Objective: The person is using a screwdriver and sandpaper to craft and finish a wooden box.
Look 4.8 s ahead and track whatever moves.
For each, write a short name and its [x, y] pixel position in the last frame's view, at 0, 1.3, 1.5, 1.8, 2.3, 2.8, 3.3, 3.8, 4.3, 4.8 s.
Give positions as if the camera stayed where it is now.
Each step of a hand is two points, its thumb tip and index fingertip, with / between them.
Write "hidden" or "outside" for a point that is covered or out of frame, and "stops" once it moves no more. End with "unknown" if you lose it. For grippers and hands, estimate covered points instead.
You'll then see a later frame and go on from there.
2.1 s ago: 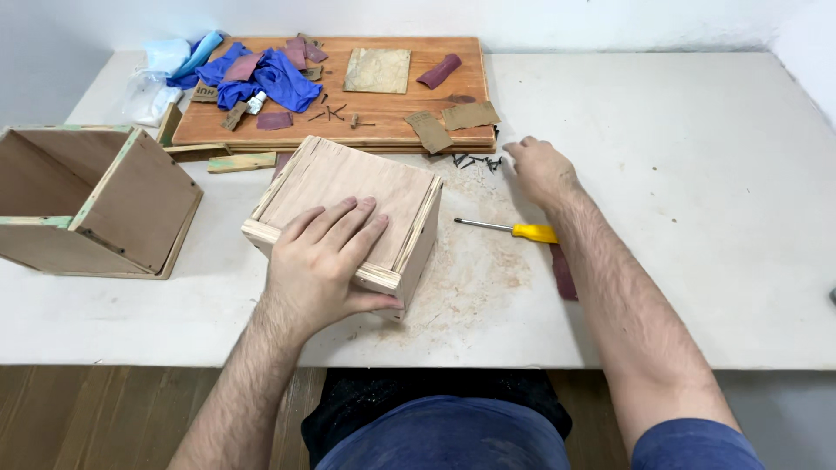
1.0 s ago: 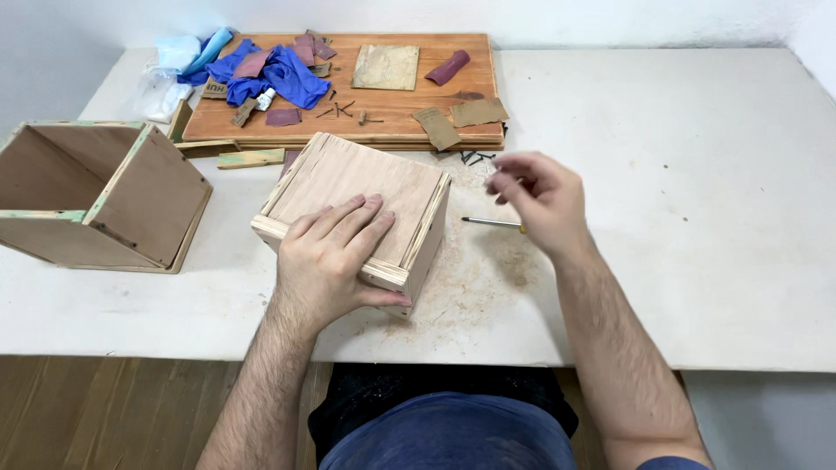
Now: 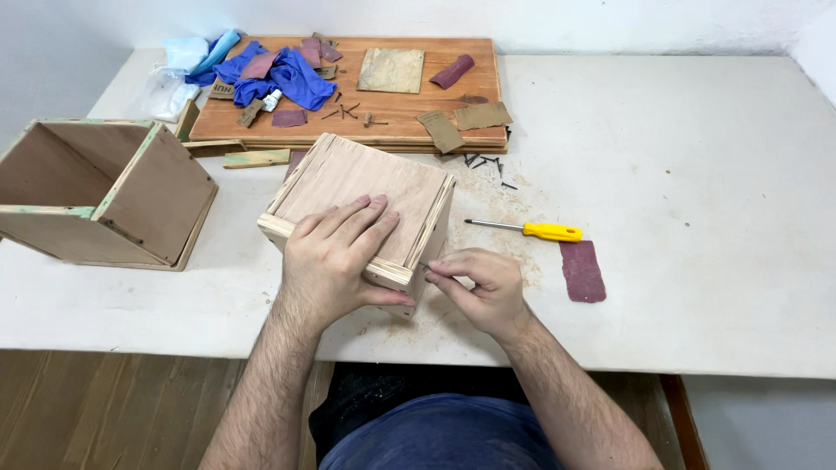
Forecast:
yellow-handled screwdriver: [529, 228] [529, 228] [529, 228] [529, 228] [529, 228] [529, 228] [532, 221] [525, 291] stops
right hand: [428, 269]/[428, 264] [428, 261]/[426, 265] [424, 269]/[427, 253] [420, 266]/[428, 261] [427, 266]/[426, 260] [467, 246]/[471, 228] [551, 235]/[553, 216] [549, 310]/[552, 286] [548, 310]/[543, 291] [552, 314]/[566, 282]

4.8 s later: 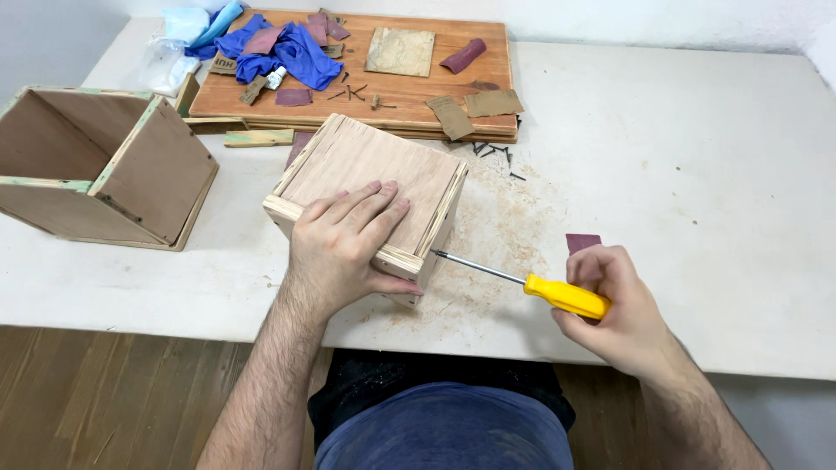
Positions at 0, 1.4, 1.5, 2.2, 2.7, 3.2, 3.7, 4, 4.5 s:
yellow-handled screwdriver: [530, 285] [526, 290] [525, 289] [523, 289] [522, 289] [522, 285] [521, 285] [515, 292] [518, 295]
right hand: [559, 309]/[575, 278] [566, 324]/[583, 292] [576, 319]/[573, 293] [575, 325]/[596, 304] [568, 327]/[581, 296] [569, 318]/[576, 289] [564, 320]/[572, 291] [568, 303]/[558, 335] [544, 319]/[547, 310]

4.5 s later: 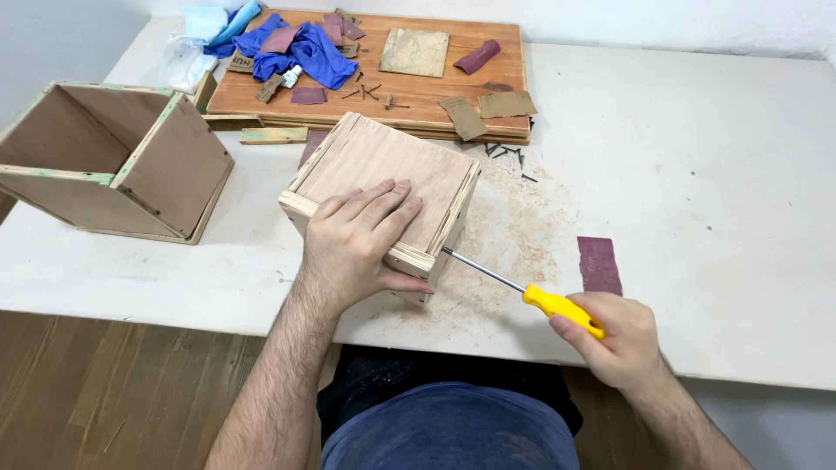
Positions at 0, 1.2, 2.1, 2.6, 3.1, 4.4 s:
light plywood box: [384, 201] [357, 208] [352, 215] [349, 209] [367, 209] [368, 225]
yellow-handled screwdriver: [529, 294] [570, 303] [527, 246] stops
small black screw: [529, 178] [529, 178] [529, 178] hidden hidden [456, 187]
left hand: [441, 291]/[417, 203] [450, 192]/[422, 165] [402, 168]/[405, 147] [393, 157]/[400, 147] [408, 235]/[418, 232] [409, 165]/[382, 162]
right hand: [556, 319]/[558, 310] [592, 319]/[584, 315] [510, 242]/[524, 230] [524, 181]/[527, 172] [513, 177]/[508, 165] [455, 189]/[457, 187]

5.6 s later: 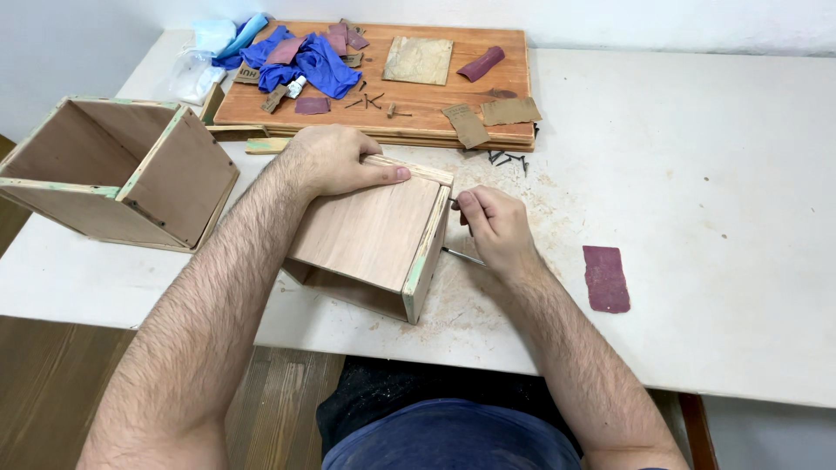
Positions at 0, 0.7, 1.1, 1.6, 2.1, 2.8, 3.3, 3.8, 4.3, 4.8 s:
yellow-handled screwdriver: [475, 261] [547, 247] [546, 239] [538, 236] [532, 236] [531, 235] stops
right hand: [464, 191]/[458, 215] [555, 260]/[561, 241] [546, 251]/[551, 234] [553, 236]/[545, 222] [547, 269]/[563, 228] [561, 254]/[573, 234] [572, 249]/[583, 227] [574, 247]/[571, 235] [578, 234]/[563, 236] [575, 238]/[566, 236]

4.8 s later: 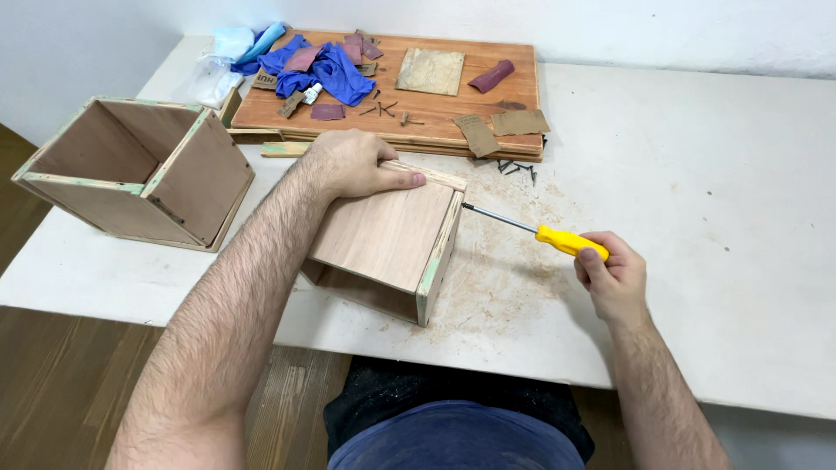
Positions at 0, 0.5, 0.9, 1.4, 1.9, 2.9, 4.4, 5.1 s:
light plywood box: [381, 239] [381, 239] [382, 238] [381, 239] [381, 239] [383, 239] [379, 231] [403, 196]
yellow-handled screwdriver: [542, 234] [540, 234] [540, 236] [540, 234] [536, 238] [540, 237] [551, 281] [552, 286]
left hand: [420, 183]/[398, 175] [420, 183]/[397, 175] [420, 183]/[397, 174] [418, 183]/[396, 174] [420, 183]/[398, 174] [423, 180]/[401, 173] [364, 235]/[372, 221] [408, 142]/[397, 133]
right hand: [583, 245]/[575, 244] [590, 243]/[574, 249] [579, 255]/[578, 246] [585, 252]/[578, 247] [586, 242]/[575, 271] [555, 251]/[569, 250] [563, 298]/[569, 282] [505, 317]/[506, 264]

